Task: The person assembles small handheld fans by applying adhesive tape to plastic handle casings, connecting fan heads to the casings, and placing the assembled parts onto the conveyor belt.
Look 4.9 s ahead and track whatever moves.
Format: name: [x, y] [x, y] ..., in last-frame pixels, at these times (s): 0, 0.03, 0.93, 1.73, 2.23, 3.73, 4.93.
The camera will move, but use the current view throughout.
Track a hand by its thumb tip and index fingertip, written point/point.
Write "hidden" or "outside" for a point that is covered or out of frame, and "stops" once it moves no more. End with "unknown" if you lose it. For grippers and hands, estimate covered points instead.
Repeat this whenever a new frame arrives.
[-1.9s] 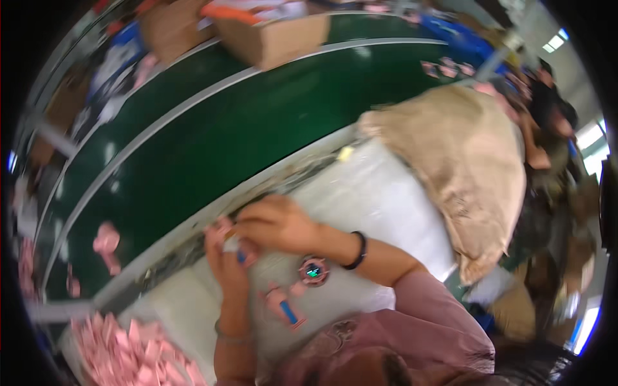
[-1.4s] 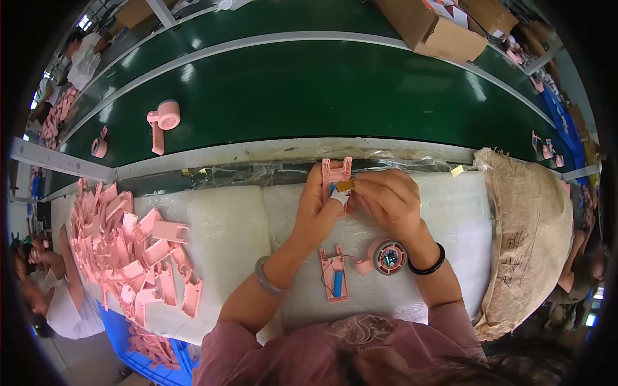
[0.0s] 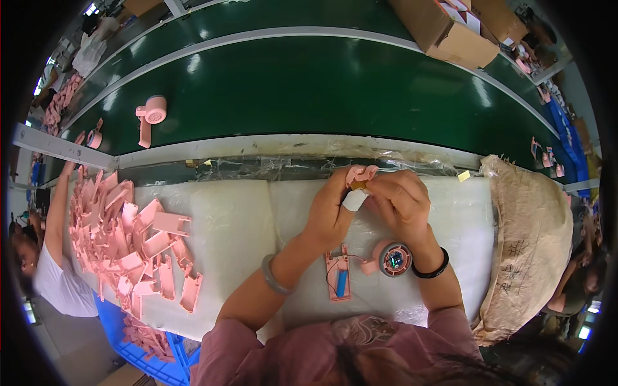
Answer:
pink handle casing with blue battery: [357, 180] [357, 180] [322, 189] [323, 192] [317, 185] [321, 188] [354, 180]
left hand: [360, 191]/[364, 170] [359, 192]/[363, 171] [322, 170]/[324, 159] [325, 171]/[326, 164] [316, 163]/[322, 158] [325, 166]/[327, 161] [359, 187]/[364, 166]
right hand: [373, 191]/[375, 183] [372, 192]/[373, 184] [356, 196]/[363, 188] [349, 196]/[354, 188] [352, 192]/[356, 184] [356, 193]/[359, 184] [370, 198]/[367, 186]

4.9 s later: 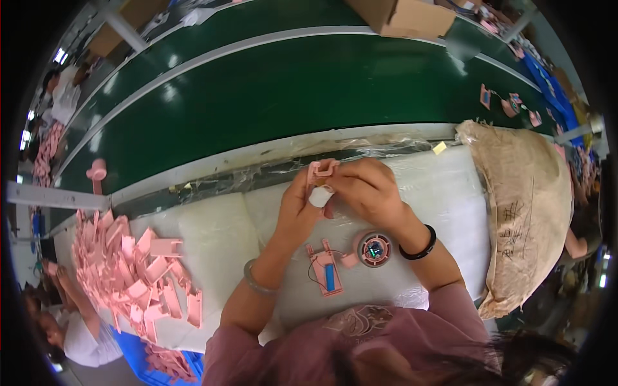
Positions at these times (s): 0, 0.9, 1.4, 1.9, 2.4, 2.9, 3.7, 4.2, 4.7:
pink handle casing with blue battery: [322, 178] [290, 184] [290, 186] [292, 185] [295, 187] [293, 187] [291, 187] [290, 180] [306, 178]
round pink fan head: hidden hidden hidden hidden hidden hidden hidden [335, 192] [348, 164]
left hand: [327, 184]/[330, 162] [340, 190]/[330, 160] [336, 190]/[333, 164] [333, 187]/[333, 165] [334, 186]/[337, 166] [337, 187]/[336, 165] [329, 184]/[333, 173] [313, 171]/[314, 163] [310, 174]/[307, 166]
right hand: [339, 192]/[331, 181] [344, 188]/[339, 181] [345, 187]/[339, 179] [344, 188]/[338, 180] [341, 186]/[336, 180] [342, 186]/[339, 179] [338, 186]/[338, 181] [345, 211]/[335, 163] [344, 177]/[349, 130]

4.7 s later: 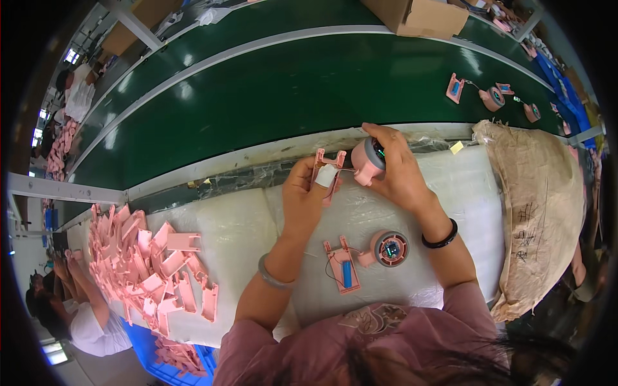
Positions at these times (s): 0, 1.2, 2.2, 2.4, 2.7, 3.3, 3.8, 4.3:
pink handle casing with blue battery: [327, 172] [334, 181] [226, 138] stops
round pink fan head: [369, 159] [371, 162] [261, 112] stops
pink handle casing with blue battery: [343, 268] [343, 268] [343, 268] [342, 268] [342, 267] [358, 201] [359, 204] [362, 189]
round pink fan head: [389, 249] [389, 249] hidden hidden hidden [390, 220] [389, 218] [383, 218]
left hand: [330, 170]/[327, 162] [329, 168]/[333, 163] [329, 148]/[337, 141] [323, 158]/[335, 155] [324, 157]/[336, 154] [348, 174]/[363, 161] [358, 178]/[370, 176] [354, 207]/[371, 175]
right hand: [363, 174]/[368, 127] [366, 178]/[369, 129] [348, 255]/[344, 246] [343, 255]/[342, 244] [346, 246]/[346, 241] [387, 190]/[388, 184] [389, 192]/[391, 187] [384, 203]/[383, 199]

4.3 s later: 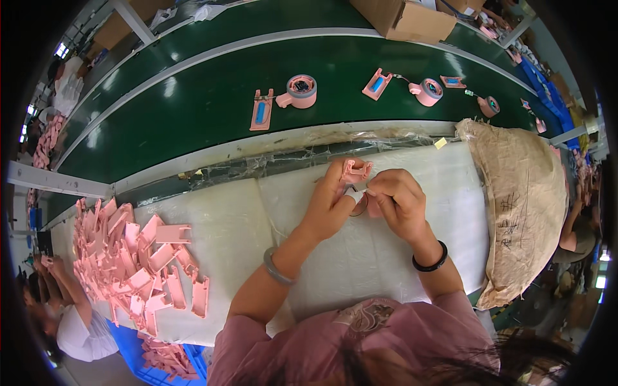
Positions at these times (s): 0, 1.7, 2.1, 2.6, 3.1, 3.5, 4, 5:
pink handle casing with blue battery: [353, 178] [362, 181] [371, 188] [358, 179] [353, 181] [369, 185] [362, 174] [359, 29]
round pink fan head: [375, 205] [377, 206] [384, 199] [392, 189] [432, 194] [441, 202] [407, 175] [370, 46]
left hand: [346, 196]/[361, 165] [366, 189]/[370, 173] [347, 178]/[357, 173] [318, 155]/[321, 151] [306, 153]/[309, 147] [312, 154]/[314, 149] [323, 159]/[326, 157] [346, 163]/[351, 155]
right hand: [374, 191]/[374, 187] [375, 190]/[377, 185] [364, 195]/[370, 179] [352, 201]/[358, 165] [353, 192]/[360, 164] [357, 193]/[361, 170] [359, 189]/[380, 154] [351, 48]/[369, 47]

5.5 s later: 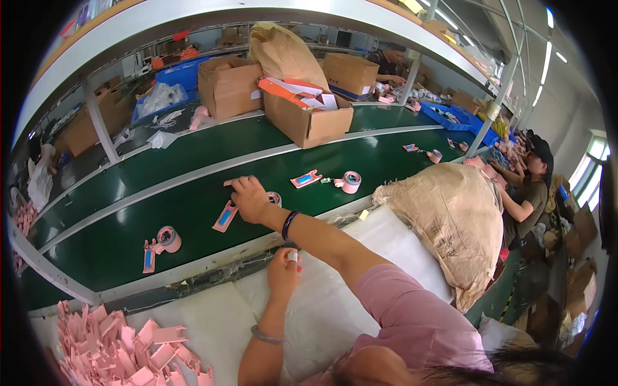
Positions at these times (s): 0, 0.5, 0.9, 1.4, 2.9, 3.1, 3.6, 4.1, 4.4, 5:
pink handle casing with blue battery: [234, 182] [196, 206] stops
round pink fan head: [244, 190] [206, 212] stops
pink handle casing with blue battery: [226, 217] [223, 222] [310, 259] [306, 276] [300, 272] [300, 272] [307, 264] [312, 266] stops
left hand: [294, 257]/[295, 253] [287, 256]/[289, 250] [318, 265]/[303, 239] [312, 283]/[310, 273] [295, 259]/[300, 254] [296, 263]/[300, 255] [307, 265]/[309, 251] [313, 278]/[318, 257] stops
right hand: [242, 206]/[238, 197] [249, 212]/[246, 208] [321, 249]/[319, 241] [329, 267]/[323, 259] [324, 264]/[322, 255] [324, 265]/[323, 256] [330, 260]/[329, 255] [328, 267]/[327, 261] stops

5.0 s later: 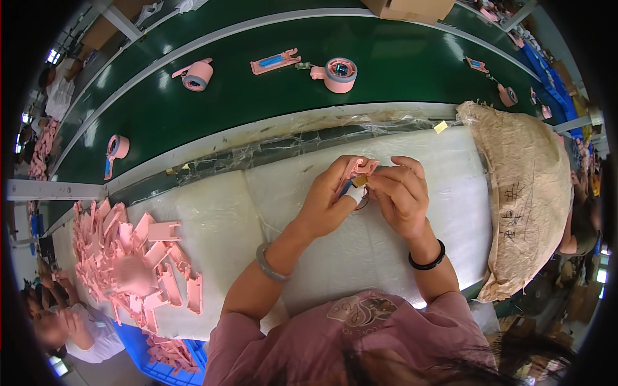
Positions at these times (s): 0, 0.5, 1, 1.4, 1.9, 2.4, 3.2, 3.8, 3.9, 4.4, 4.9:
pink handle casing with blue battery: [356, 176] [355, 176] [356, 180] [355, 183] [332, 185] [320, 171] [312, 170] [331, 172] [333, 171] [341, 169] [344, 160]
round pink fan head: hidden hidden hidden hidden hidden [361, 183] [360, 164] [379, 162] [380, 160] [382, 161] [383, 152]
left hand: [356, 189]/[368, 165] [351, 191]/[365, 164] [361, 198]/[368, 164] [364, 193]/[369, 168] [330, 172]/[340, 162] [319, 153]/[323, 147] [312, 152]/[314, 147] [332, 160]/[333, 155] [333, 158]/[337, 157] [339, 155]/[339, 154] [343, 148]/[344, 150]
right hand: [372, 185]/[373, 179] [373, 185]/[372, 178] [373, 188]/[373, 181] [373, 188]/[374, 182] [356, 189]/[351, 180] [352, 204]/[363, 156] [356, 173]/[372, 136] [368, 174]/[398, 133] [372, 171]/[402, 132] [373, 168]/[393, 130] [372, 158]/[398, 124]

